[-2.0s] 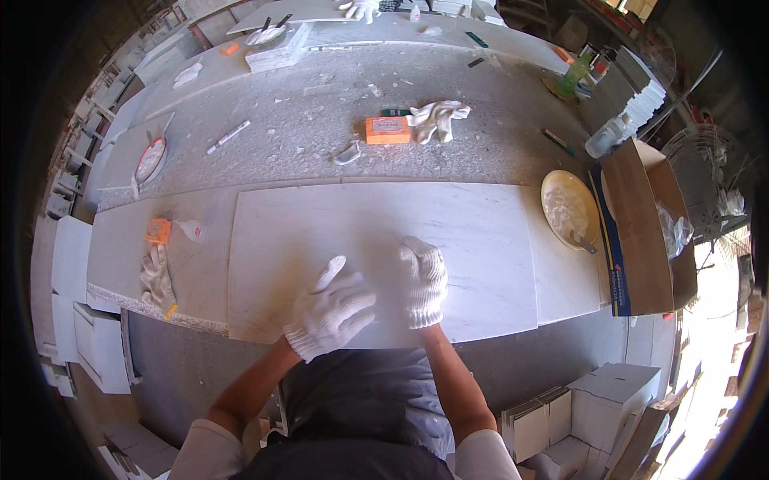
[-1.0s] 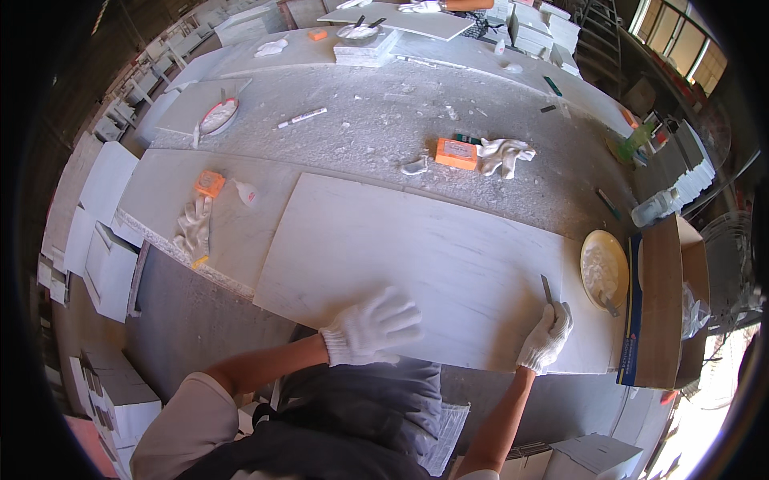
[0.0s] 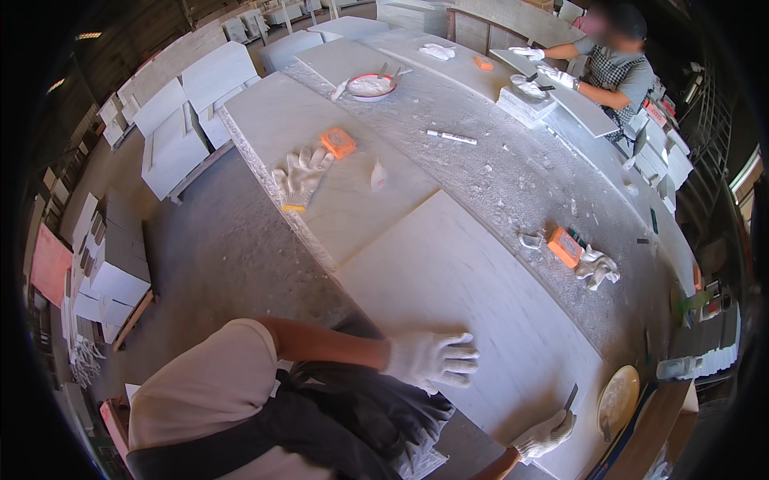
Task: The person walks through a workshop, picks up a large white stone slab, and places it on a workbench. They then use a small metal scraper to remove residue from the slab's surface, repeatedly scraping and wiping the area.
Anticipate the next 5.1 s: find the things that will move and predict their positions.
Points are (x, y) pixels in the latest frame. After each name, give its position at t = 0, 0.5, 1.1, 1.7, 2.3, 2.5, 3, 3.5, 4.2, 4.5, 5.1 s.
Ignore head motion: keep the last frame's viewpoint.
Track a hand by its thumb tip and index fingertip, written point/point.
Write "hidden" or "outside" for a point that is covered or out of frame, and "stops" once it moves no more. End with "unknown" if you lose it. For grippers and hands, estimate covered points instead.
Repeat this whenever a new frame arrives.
flat metal scraper blade: (571, 398) (490, 284) (465, 243) (458, 246) (458, 244) (459, 238) (475, 285) (491, 333) (503, 342) (559, 369) (609, 401)
flat metal scraper blade: (400, 73) (400, 73) (400, 73) (402, 71) (403, 68) (403, 86) (371, 218) (371, 243) hidden hidden hidden
left hand: (431, 397)/(467, 382) (411, 304)/(424, 292) (350, 100)/(346, 92) (399, 81)/(406, 76) (389, 64)/(387, 66) (378, 84)/(381, 87) (355, 231)/(356, 223) (368, 250)/(372, 238) (378, 247)/(379, 237) (372, 245)/(373, 235) (364, 240)/(369, 236)
right hand: (564, 414)/(567, 412) (493, 298)/(499, 290) (474, 257)/(474, 249) (469, 260)/(469, 253) (469, 260)/(472, 250) (466, 254)/(471, 241) (482, 303)/(487, 295) (490, 351)/(500, 344) (497, 355)/(509, 347) (553, 388)/(555, 383) (608, 408)/(605, 408)

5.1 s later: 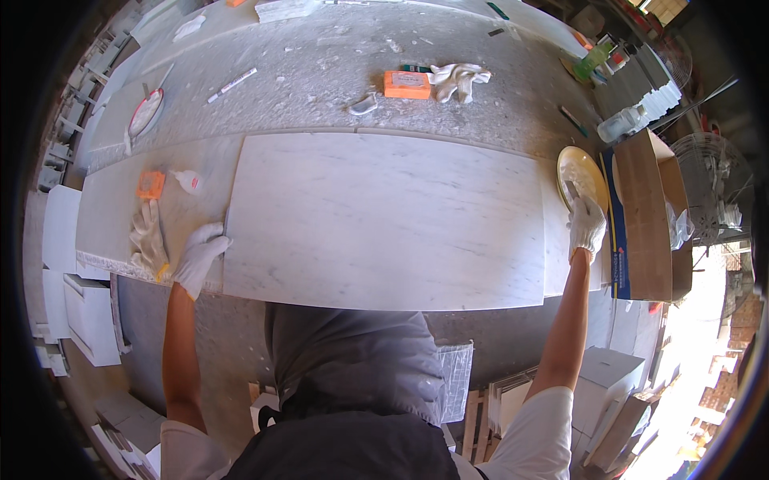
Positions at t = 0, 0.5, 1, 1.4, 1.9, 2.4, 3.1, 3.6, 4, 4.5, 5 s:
flat metal scraper blade: (573, 192) (568, 191) (569, 191) (390, 191) (261, 218) (253, 218) (266, 211) (272, 216) (255, 218) stops
right hand: (578, 200)/(575, 200) (577, 196)/(573, 195) (578, 201)/(574, 197) (409, 198)/(407, 194) (271, 217)/(277, 212) (261, 216)/(267, 213) (283, 215)/(284, 211) (287, 219)/(284, 208) (266, 221)/(268, 206) (260, 216)/(263, 205) (258, 220)/(258, 209)

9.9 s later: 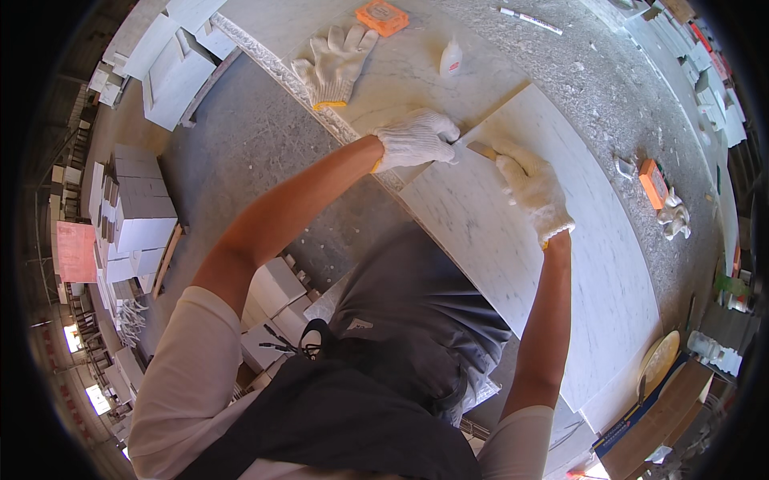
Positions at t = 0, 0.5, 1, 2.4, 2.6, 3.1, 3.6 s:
flat metal scraper blade: (483, 150) (507, 154) (498, 163) (498, 163) (498, 163) hidden hidden
small white glue bottle: (451, 59) (451, 59) (451, 59) (497, 180) (488, 172) (484, 167) (482, 166)
right hand: (500, 158)/(496, 143) (519, 162)/(515, 153) (537, 152)/(553, 140) (504, 197)/(510, 171) (493, 185)/(502, 164) (484, 177)/(498, 159) (482, 169)/(489, 158)

